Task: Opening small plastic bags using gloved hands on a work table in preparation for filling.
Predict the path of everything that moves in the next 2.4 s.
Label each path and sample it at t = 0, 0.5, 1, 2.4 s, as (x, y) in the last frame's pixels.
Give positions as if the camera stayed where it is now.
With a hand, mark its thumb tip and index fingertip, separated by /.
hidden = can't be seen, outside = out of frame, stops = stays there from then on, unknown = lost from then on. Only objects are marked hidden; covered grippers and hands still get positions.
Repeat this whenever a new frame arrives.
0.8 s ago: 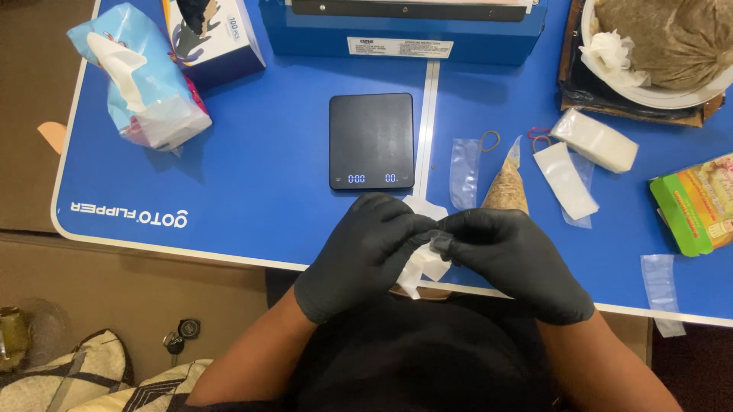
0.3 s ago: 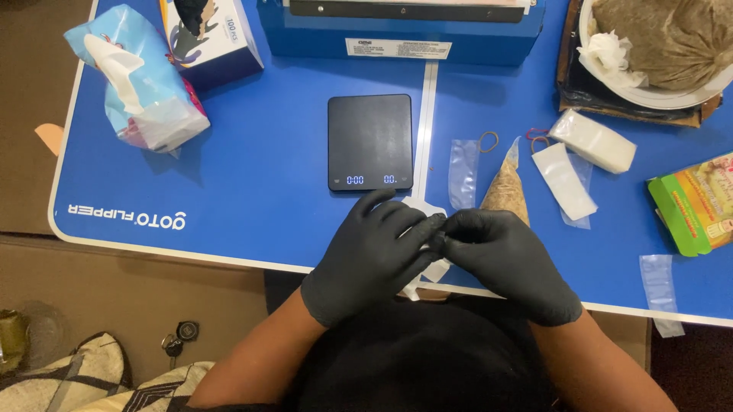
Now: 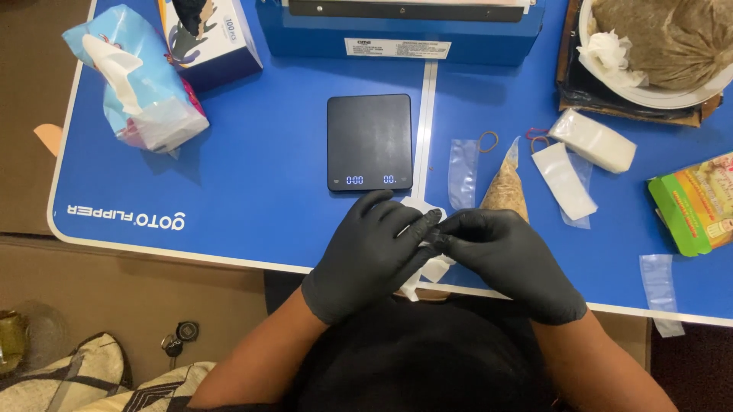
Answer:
small clear plastic bag: (434, 238) (432, 237) (419, 232) (445, 233)
left hand: (432, 245)/(440, 212) (430, 239)/(438, 207) (419, 234)/(429, 195) (441, 238)/(453, 208)
right hand: (434, 239)/(427, 235) (436, 242)/(432, 235) (467, 222)/(457, 211) (444, 234)/(444, 233)

